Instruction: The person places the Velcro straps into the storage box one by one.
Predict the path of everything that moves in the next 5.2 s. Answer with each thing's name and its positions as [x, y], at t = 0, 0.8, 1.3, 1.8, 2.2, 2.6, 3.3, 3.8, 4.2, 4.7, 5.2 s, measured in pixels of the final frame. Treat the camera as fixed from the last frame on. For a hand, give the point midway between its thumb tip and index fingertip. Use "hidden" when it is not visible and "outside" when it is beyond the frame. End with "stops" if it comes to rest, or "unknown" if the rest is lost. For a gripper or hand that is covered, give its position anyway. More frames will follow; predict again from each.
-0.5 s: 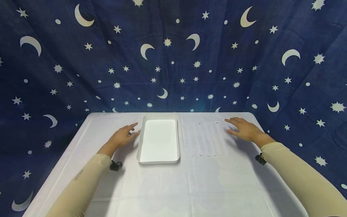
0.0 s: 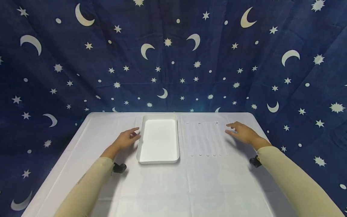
right hand: [228, 129] [224, 136] [225, 141] [225, 142] stops

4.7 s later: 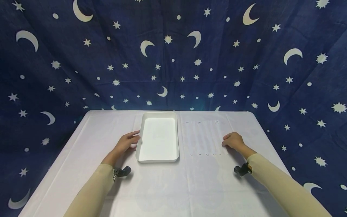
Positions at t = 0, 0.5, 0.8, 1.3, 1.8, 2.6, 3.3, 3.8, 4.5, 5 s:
white Velcro strap: [220, 138] [220, 138] [220, 138] [221, 136] [221, 136] [221, 128] [213, 129] [205, 130] [195, 128] [186, 127]
right hand: [226, 144] [225, 143] [226, 142] [226, 142] [225, 140] [224, 134] [215, 135] [208, 135] [197, 133] [189, 133]

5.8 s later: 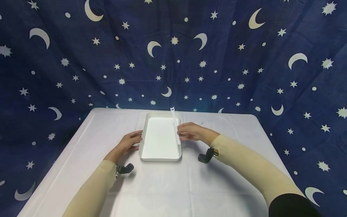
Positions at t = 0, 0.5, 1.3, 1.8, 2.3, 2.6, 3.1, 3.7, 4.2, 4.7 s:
white Velcro strap: [176, 127] [167, 127] [158, 131] [156, 133] [152, 134] [150, 134] [149, 137] stops
right hand: [178, 132] [168, 133] [159, 136] [156, 137] [152, 140] [150, 140] [148, 142] [149, 143] [150, 143] [161, 133]

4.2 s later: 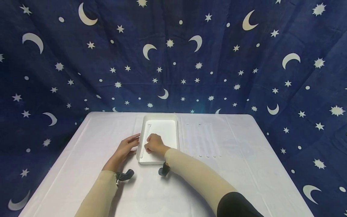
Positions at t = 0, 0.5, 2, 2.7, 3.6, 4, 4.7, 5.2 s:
right hand: [148, 145] [158, 136] [221, 142] [220, 147] stops

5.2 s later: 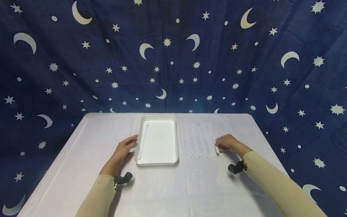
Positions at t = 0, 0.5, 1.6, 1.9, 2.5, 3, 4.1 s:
white Velcro strap: [214, 139] [214, 137] [215, 132] [215, 131] [215, 129] [211, 129] [198, 128]
right hand: [218, 145] [217, 143] [218, 137] [219, 136] [219, 134] [213, 134] [201, 132]

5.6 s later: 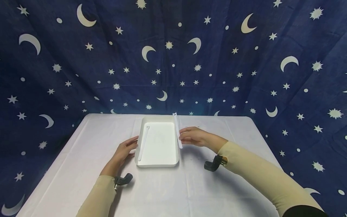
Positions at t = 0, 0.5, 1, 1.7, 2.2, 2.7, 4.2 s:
white Velcro strap: [178, 131] [173, 132] [167, 133] [155, 138] [152, 140] [149, 142] [148, 144]
right hand: [180, 136] [174, 138] [168, 139] [156, 144] [153, 145] [149, 147] [150, 151]

